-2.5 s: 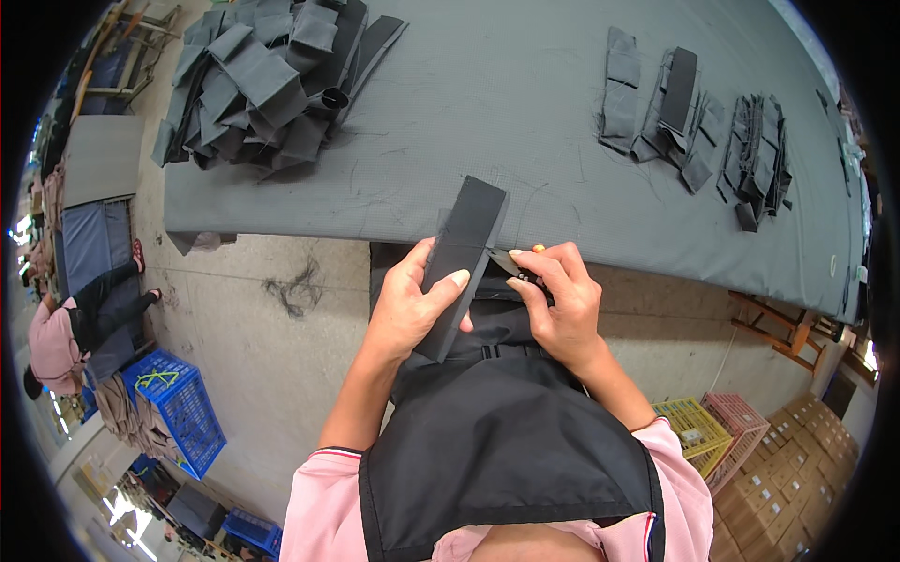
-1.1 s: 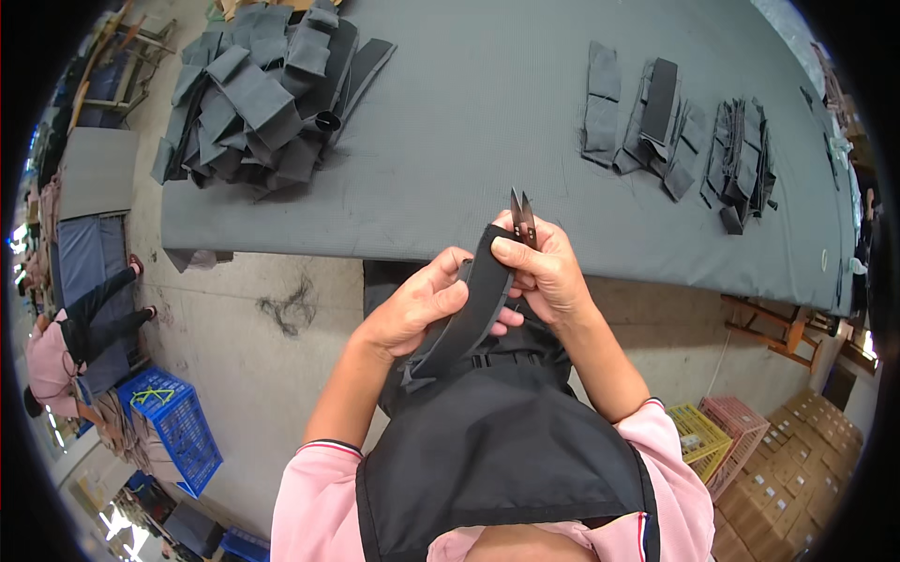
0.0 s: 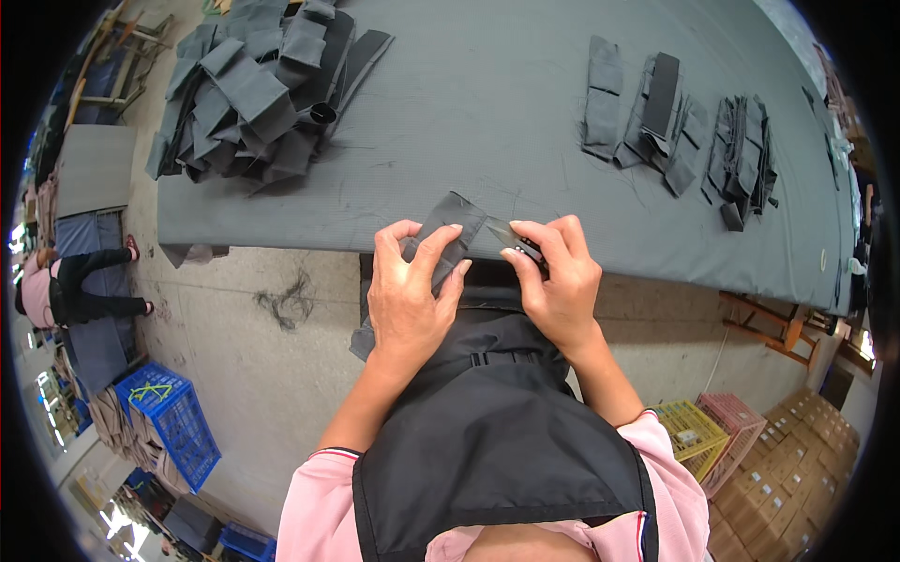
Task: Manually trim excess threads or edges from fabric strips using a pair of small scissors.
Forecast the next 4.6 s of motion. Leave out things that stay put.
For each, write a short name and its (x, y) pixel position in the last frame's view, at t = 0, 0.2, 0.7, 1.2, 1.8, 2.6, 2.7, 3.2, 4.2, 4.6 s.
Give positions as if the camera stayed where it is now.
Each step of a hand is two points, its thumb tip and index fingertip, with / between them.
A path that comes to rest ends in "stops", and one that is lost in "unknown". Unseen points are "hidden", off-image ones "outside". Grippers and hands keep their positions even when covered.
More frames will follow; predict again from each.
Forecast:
small black thread snips with orange cord: (517, 243) (512, 238) (510, 236) (500, 189) (486, 252) (478, 253) (481, 257) (489, 273) (498, 283) (499, 277)
gray fabric strip with loops: (440, 253) (442, 252) (443, 253) (452, 267) (446, 271) (452, 283) (452, 286) (457, 299) (460, 291) (460, 289)
left hand: (460, 266)/(454, 225) (460, 265)/(454, 228) (458, 266)/(452, 229) (460, 266)/(467, 236) (461, 263)/(468, 251) (467, 279)/(475, 257) (468, 284)/(476, 261) (472, 306)/(480, 288) (476, 292)/(475, 257) (480, 292)/(489, 269)
right hand: (512, 247)/(522, 226) (508, 244)/(517, 223) (508, 239)/(518, 226) (479, 197)/(476, 199) (494, 258)/(494, 238) (492, 266)/(489, 243) (497, 269)/(491, 246) (491, 287)/(485, 261) (499, 288)/(504, 264) (495, 282)/(500, 261)

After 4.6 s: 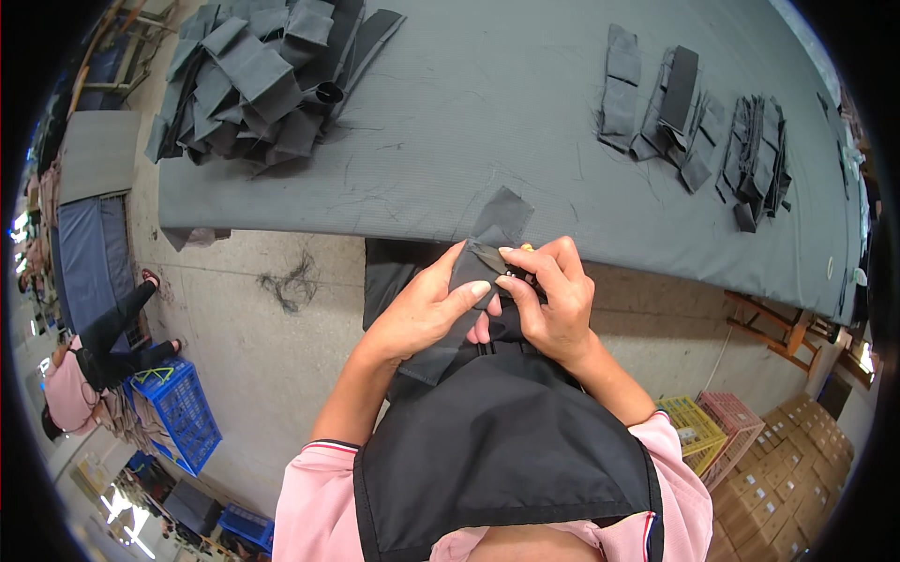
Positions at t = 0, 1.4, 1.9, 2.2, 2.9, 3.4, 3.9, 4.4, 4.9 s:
small black thread snips with orange cord: (509, 267) (517, 234) (524, 242) (502, 288) (517, 228) (527, 240) (531, 236) (526, 244) (530, 252)
gray fabric strip with loops: (468, 278) (479, 248) (479, 249) (468, 258) (459, 249) (464, 249) (466, 253) (466, 262) (486, 265)
left hand: (488, 282)/(498, 259) (495, 245)/(499, 223) (494, 247)/(497, 226) (473, 264)/(460, 228) (454, 247)/(467, 226) (459, 250)/(474, 236) (462, 259)/(478, 249) (465, 273)/(473, 244) (481, 285)/(478, 227)
right hand: (504, 273)/(510, 251) (510, 247)/(521, 217) (507, 250)/(521, 216) (496, 279)/(497, 262) (501, 239)/(507, 206) (519, 247)/(529, 219) (524, 245)/(534, 218) (532, 252)/(532, 230) (524, 254)/(529, 231)

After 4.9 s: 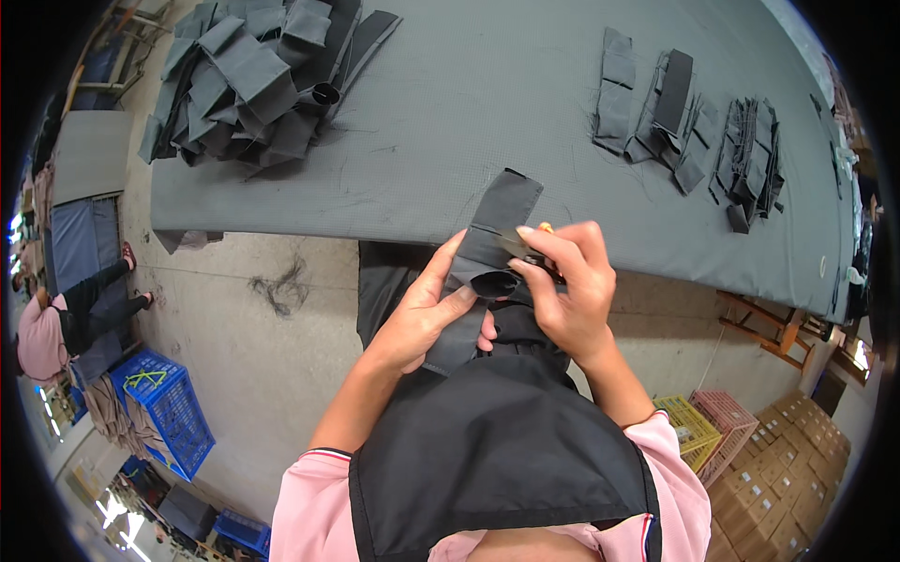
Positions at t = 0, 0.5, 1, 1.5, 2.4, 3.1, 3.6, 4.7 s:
small black thread snips with orange cord: (526, 254) (504, 255) (498, 251) (526, 243) (459, 305) (476, 313) (488, 304) (512, 287)
gray fabric strip with loops: (482, 267) (478, 267) (479, 269) (422, 210) (430, 203) (439, 209) (414, 201) (415, 209)
left hand: (477, 287)/(473, 229) (479, 286)/(475, 229) (481, 291)/(477, 235) (415, 195)/(427, 179) (424, 185)/(416, 160) (433, 192)/(434, 171) (401, 178)/(417, 165) (401, 181)/(412, 167)
right hand: (520, 256)/(526, 233) (506, 262)/(507, 232) (507, 261)/(510, 234) (522, 260)/(525, 234) (473, 314)/(461, 290) (481, 324)/(473, 304) (495, 313)/(490, 294) (499, 302)/(510, 266)

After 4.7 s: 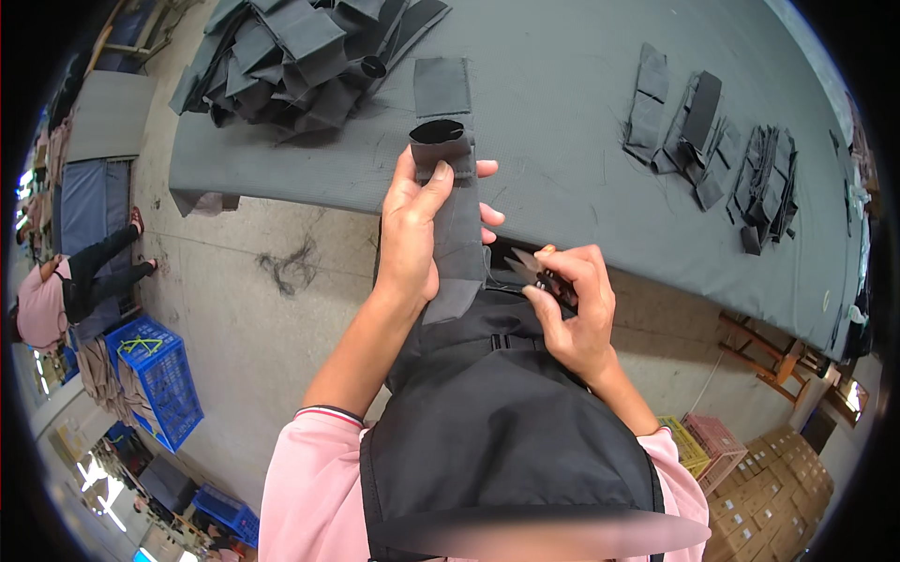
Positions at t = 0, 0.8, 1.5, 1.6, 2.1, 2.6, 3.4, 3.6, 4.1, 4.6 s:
small black thread snips with orange cord: (540, 275) (537, 251) (521, 268) (522, 269) (483, 270) (516, 232) (562, 176) (505, 184) (531, 274) (533, 276)
gray fabric strip with loops: (453, 187) (457, 190) (459, 192) (462, 193) (464, 190) (484, 237) (495, 257) (492, 270) (466, 269) (473, 270)
left hand: (444, 157)/(454, 146) (447, 167)/(440, 136) (452, 171)/(443, 136) (454, 171)/(443, 136) (453, 174)/(450, 140) (484, 266)/(462, 183) (502, 282)/(489, 255) (517, 298)/(484, 257) (497, 310)/(472, 225) (503, 311)/(472, 242)
right hand: (524, 289)/(541, 253) (530, 258)/(533, 229) (526, 279)/(524, 253) (524, 279)/(525, 251) (494, 280)/(499, 263) (511, 239)/(505, 208) (528, 181)/(532, 191) (487, 197)/(485, 200) (521, 283)/(535, 256) (532, 279)/(540, 258)

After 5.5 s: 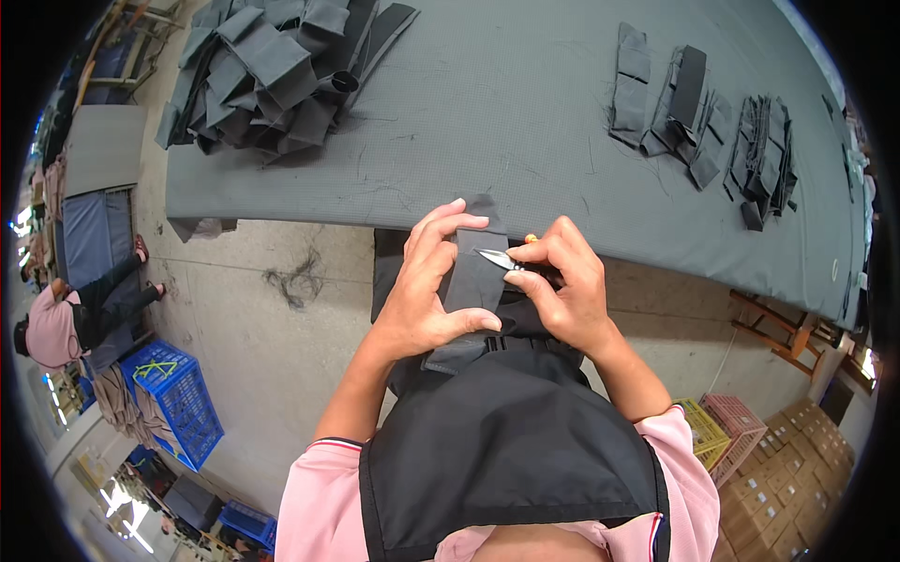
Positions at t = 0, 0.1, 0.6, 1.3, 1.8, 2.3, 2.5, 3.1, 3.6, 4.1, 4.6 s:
small black thread snips with orange cord: (509, 263) (523, 252) (484, 317) (524, 217) (519, 230) (529, 226) (530, 251) (532, 233) (519, 255) (518, 255) (504, 269)
gray fabric strip with loops: (475, 281) (475, 277) (459, 226) (477, 233) (474, 228) (471, 227) (473, 226) (462, 231) (464, 243) (466, 246) (475, 249)
left hand: (504, 322)/(470, 267) (503, 304)/(471, 263) (429, 145)/(455, 166) (474, 241)/(460, 246) (472, 231)/(453, 242) (468, 231)/(448, 246) (466, 226)/(443, 250) (447, 200)/(442, 229) (453, 208)/(445, 236) (455, 213)/(435, 244) (458, 220)/(457, 232)
right hand: (513, 276)/(517, 254) (518, 267)/(525, 249) (499, 296)/(473, 271) (499, 230)/(501, 234) (516, 236)/(527, 216) (522, 239)/(532, 215) (505, 262)/(509, 224) (515, 236)/(527, 217) (516, 263)/(517, 240) (521, 263)/(521, 240) (506, 279)/(516, 260)

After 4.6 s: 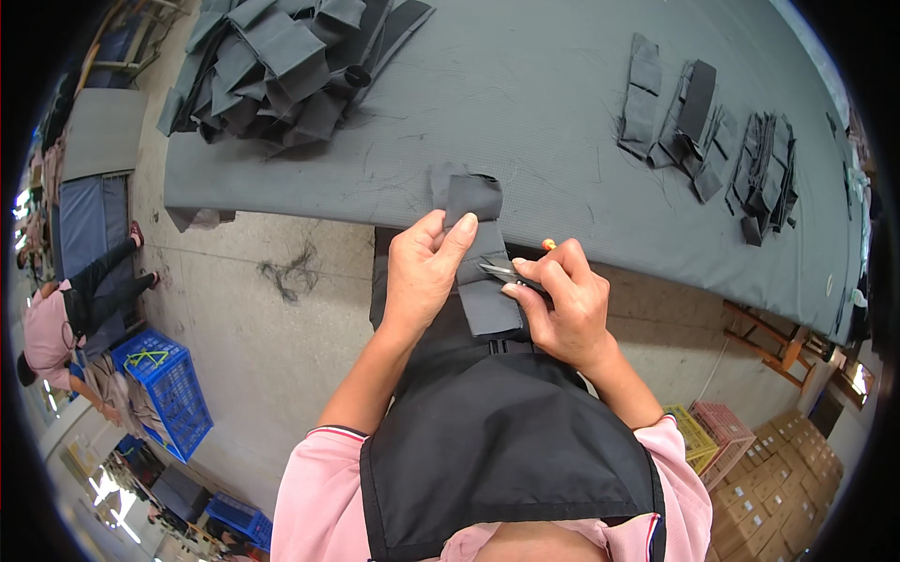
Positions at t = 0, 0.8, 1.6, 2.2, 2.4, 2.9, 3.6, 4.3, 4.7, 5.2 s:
small black thread snips with orange cord: (510, 275) (504, 277) (656, 115) (525, 172) (547, 195) (570, 192) (555, 195) (526, 245) (524, 248) (528, 255)
gray fabric strip with loops: (481, 253) (485, 256) (312, 42) (296, 22) stops
gray fabric strip with loops: (641, 93) (641, 93) (650, 91) (524, 146) (522, 173) (545, 202) (508, 237) (489, 273) (490, 280) (488, 283)
left hand: (465, 224)/(464, 235) (474, 222)/(450, 253) (271, 67)/(293, 41) (523, 154)/(486, 126) (528, 173)/(498, 141) (556, 243)/(530, 149) (489, 207)/(498, 222) (470, 185)/(485, 228) (483, 195)/(491, 238) (485, 201)/(494, 240)
right hand: (512, 285)/(523, 267) (511, 285)/(521, 274) (635, 105)/(653, 96) (503, 179)/(517, 143) (517, 206)/(517, 160) (532, 207)/(540, 170) (543, 226)/(533, 203) (539, 257)/(535, 226) (535, 257)/(526, 229) (541, 266)/(531, 238)

